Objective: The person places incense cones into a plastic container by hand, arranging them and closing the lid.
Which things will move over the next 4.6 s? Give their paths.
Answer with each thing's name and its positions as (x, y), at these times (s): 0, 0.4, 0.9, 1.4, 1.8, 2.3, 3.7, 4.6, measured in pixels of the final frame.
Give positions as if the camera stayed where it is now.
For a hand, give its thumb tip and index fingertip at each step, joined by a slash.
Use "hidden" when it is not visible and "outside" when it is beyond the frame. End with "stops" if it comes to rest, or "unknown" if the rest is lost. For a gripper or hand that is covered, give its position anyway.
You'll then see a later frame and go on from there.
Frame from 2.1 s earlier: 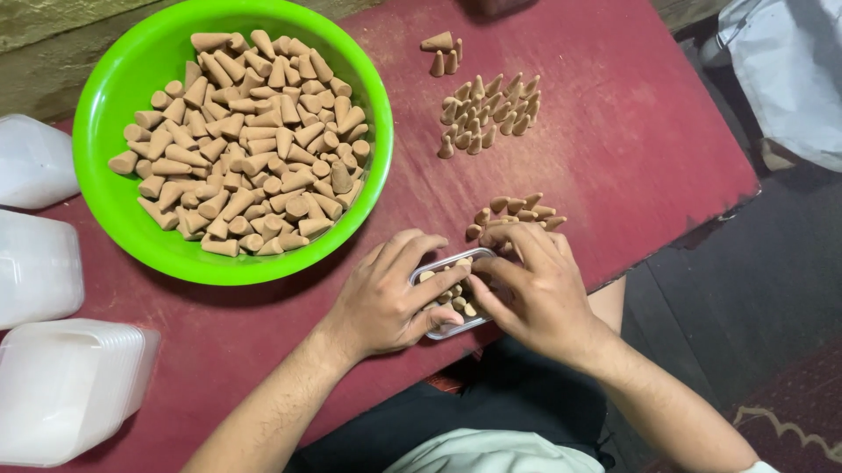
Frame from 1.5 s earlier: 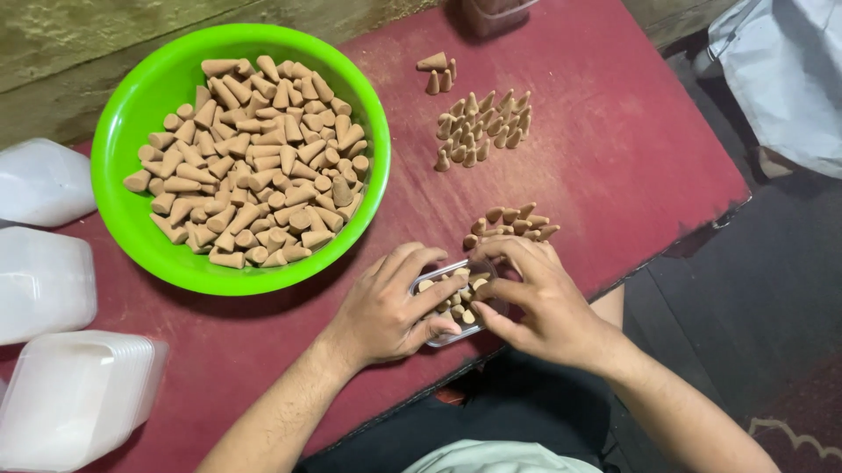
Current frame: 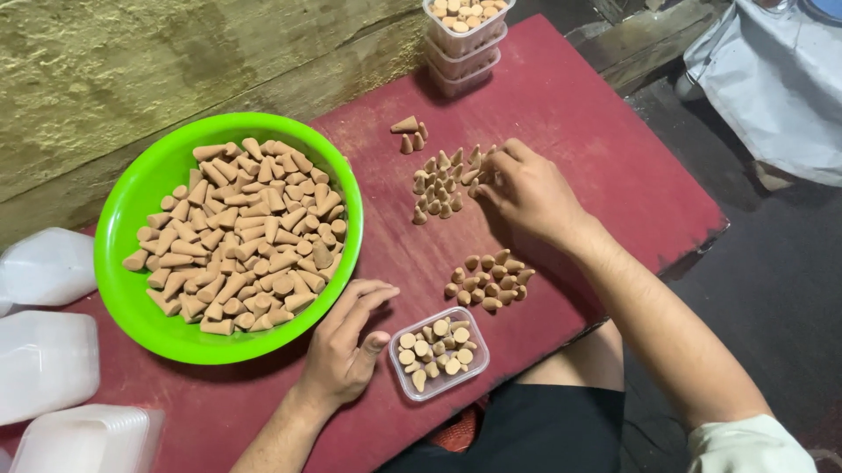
tan incense cone: hidden (518, 186) (412, 322) (408, 309) (461, 288) (462, 318) (449, 321) (456, 320)
tan incense cone: hidden hidden (407, 341) (391, 330) (389, 319) (393, 317) (399, 340) (398, 345)
left hand: (382, 340)/(395, 295) (392, 326)/(394, 292) (396, 359)/(380, 308) (388, 335)/(385, 309) (378, 327)/(380, 308) (387, 326)/(388, 306) (398, 344)/(396, 328) (405, 347)/(401, 346)
right hand: (477, 193)/(489, 178) (489, 199)/(495, 188) (418, 339)/(421, 318) (403, 323)/(398, 297) (452, 300)/(438, 275) (449, 329)/(448, 322) (449, 335)/(435, 333) (441, 365)/(441, 358)

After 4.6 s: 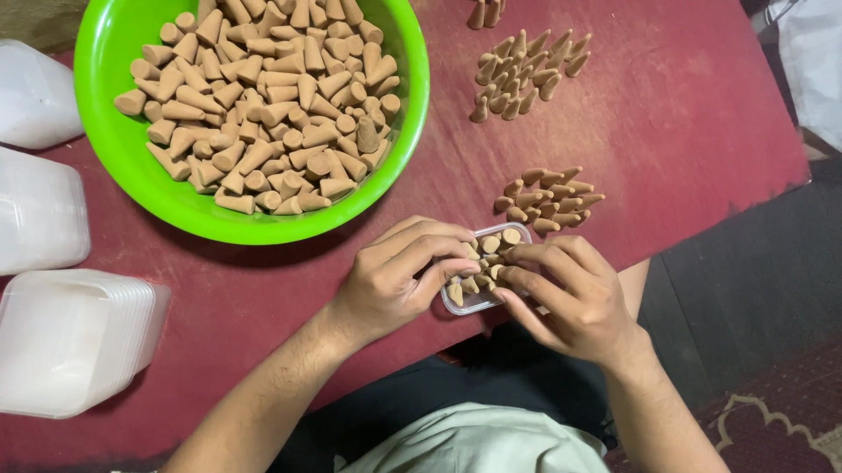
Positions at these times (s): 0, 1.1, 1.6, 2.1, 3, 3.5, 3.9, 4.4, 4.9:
tan incense cone: hidden hidden hidden hidden hidden (543, 83) (568, 83) hidden hidden
left hand: (478, 257)/(473, 255) (506, 289)/(502, 257) (472, 288)/(474, 225) (465, 265)/(474, 240) (462, 260)/(470, 235) (462, 262)/(471, 236) (460, 266)/(469, 239) (459, 273)/(466, 244) (466, 270)/(471, 244)
right hand: (500, 283)/(500, 275) (569, 278)/(565, 273) (607, 270)/(603, 271) (616, 247)/(614, 249) (533, 100)/(553, 25) (545, 93)/(548, 77) (565, 100)/(567, 81) (452, 189)/(469, 182) (469, 195)/(471, 185)

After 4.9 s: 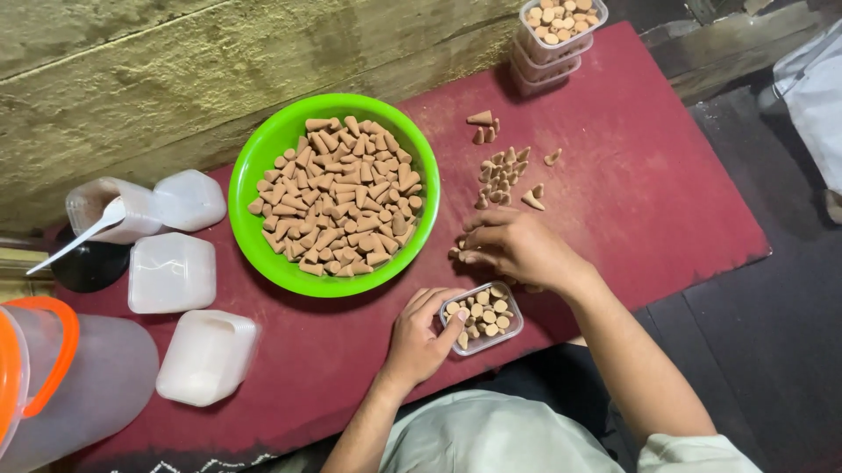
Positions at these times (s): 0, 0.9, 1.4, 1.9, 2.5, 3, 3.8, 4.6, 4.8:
tan incense cone: hidden (490, 312) (469, 316) (471, 315) hidden hidden hidden hidden hidden
tan incense cone: (454, 254) (454, 254) (454, 254) (454, 254) hidden hidden (464, 325) (438, 321) (448, 329)
tan incense cone: hidden (474, 247) (474, 247) (474, 247) (474, 247) (475, 254) (499, 317) (474, 325) (473, 327)
left hand: (463, 311)/(467, 293) (457, 308)/(459, 289) (456, 306)/(458, 286) (456, 304)/(459, 285) (460, 265)/(470, 247) (473, 253)/(484, 251) (460, 317)/(461, 310) (422, 315)/(423, 308) (431, 320)/(434, 314)
right hand: (464, 258)/(467, 251) (488, 321)/(491, 312) (475, 322)/(471, 323) (475, 322)/(480, 325) (499, 335)/(494, 320) (546, 336)/(541, 326) (508, 323)/(503, 314) (469, 333)/(471, 332) (474, 341)/(469, 333)

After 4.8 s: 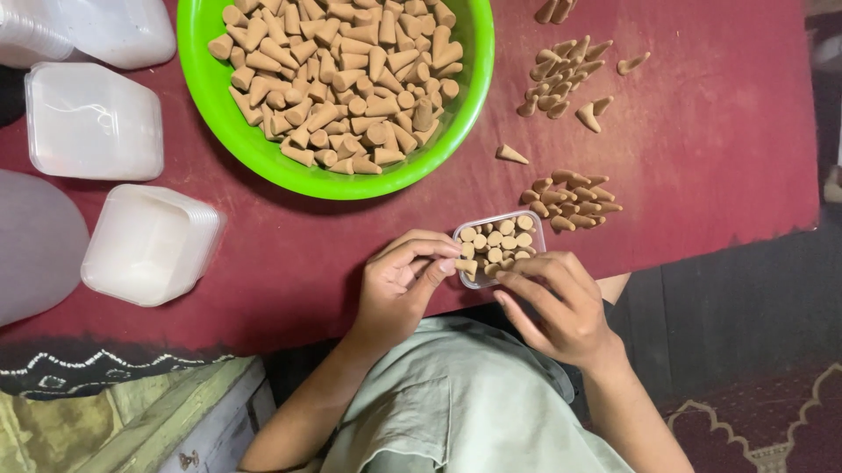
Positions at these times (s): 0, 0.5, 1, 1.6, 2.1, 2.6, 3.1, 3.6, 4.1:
tan incense cone: (510, 154) (510, 154) (510, 154) (510, 154) (519, 162) (530, 171) (508, 255) (484, 273) (480, 270)
pair of tan incense cones: (592, 113) (592, 113) (592, 113) (592, 113) (592, 113) (592, 113) (594, 119) (680, 150) (690, 261)
left hand: (454, 256)/(458, 250) (459, 252)/(460, 242) (430, 245)/(434, 236) (434, 239)/(439, 228) (526, 181)/(541, 169) (518, 179)/(532, 167) (501, 261)/(516, 253) (472, 278)/(486, 273) (495, 293)/(485, 269)
right hand: (500, 288)/(496, 278) (515, 271)/(514, 267) (482, 258)/(484, 264) (484, 271)/(481, 267) (587, 273)/(584, 265) (646, 155)/(664, 129) (591, 129)/(593, 112) (669, 147)/(680, 131) (679, 252)/(697, 244)

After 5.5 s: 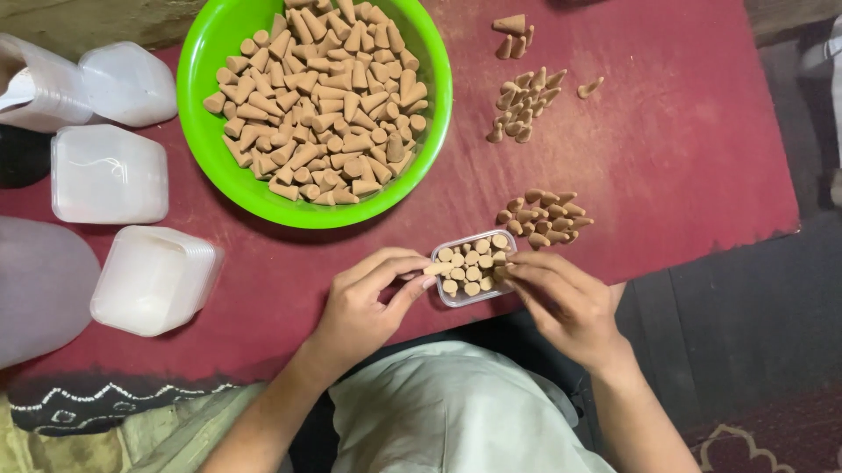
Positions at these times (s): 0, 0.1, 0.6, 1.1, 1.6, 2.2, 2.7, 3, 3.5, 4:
tan incense cone: (437, 268) (437, 276) (439, 295) (453, 288) hidden hidden hidden hidden hidden hidden
pair of tan incense cones: (504, 268) (500, 266) (488, 275) hidden hidden hidden hidden hidden hidden hidden
left hand: (429, 274)/(434, 263) (431, 278)/(436, 271) (438, 289)/(455, 287) (445, 293)/(457, 275) (450, 300)/(466, 284) (471, 314)/(478, 304) (482, 314)/(483, 309) (477, 311)/(475, 297) (469, 317)/(460, 295) (359, 256)/(349, 238)
right hand: (508, 275)/(505, 268) (504, 277)/(498, 271) (491, 274)/(490, 268) (504, 274)/(500, 269) (510, 275)/(499, 267) (537, 286)/(534, 274) (504, 304)/(517, 278) (495, 298)/(506, 277) (494, 308)/(506, 275) (580, 190)/(589, 164)

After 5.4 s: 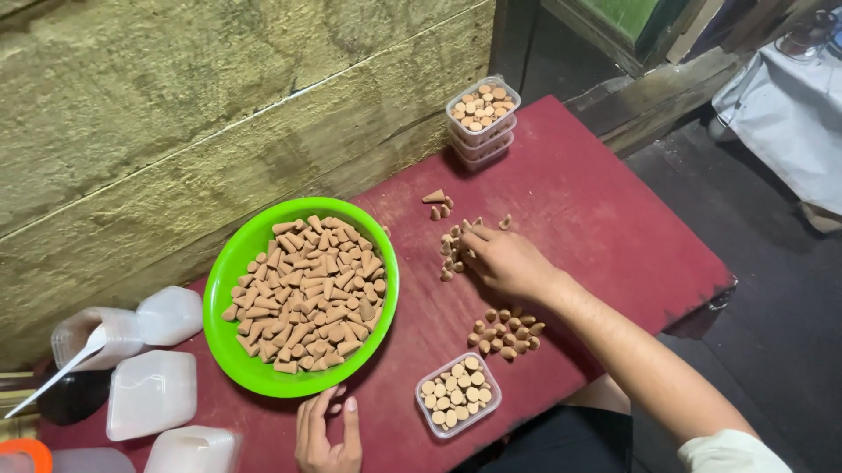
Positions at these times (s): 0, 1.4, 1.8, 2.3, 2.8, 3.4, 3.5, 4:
tan incense cone: (467, 243) (449, 324) (525, 355) (476, 373) (457, 369) (463, 372) stops
pair of tan incense cones: hidden (445, 338) (400, 391) (387, 390) (377, 389) stops
left hand: (347, 398)/(336, 385) (443, 342)/(440, 331) (395, 393)/(394, 385) (381, 392)/(376, 382) (375, 390)/(369, 379) stops
right hand: (463, 259)/(466, 250) (463, 334)/(469, 323) (523, 367)/(521, 345) (475, 374)/(477, 371) (463, 367)/(458, 376) (472, 366)/(465, 373) (471, 369)/(462, 374) (482, 372)/(470, 378)

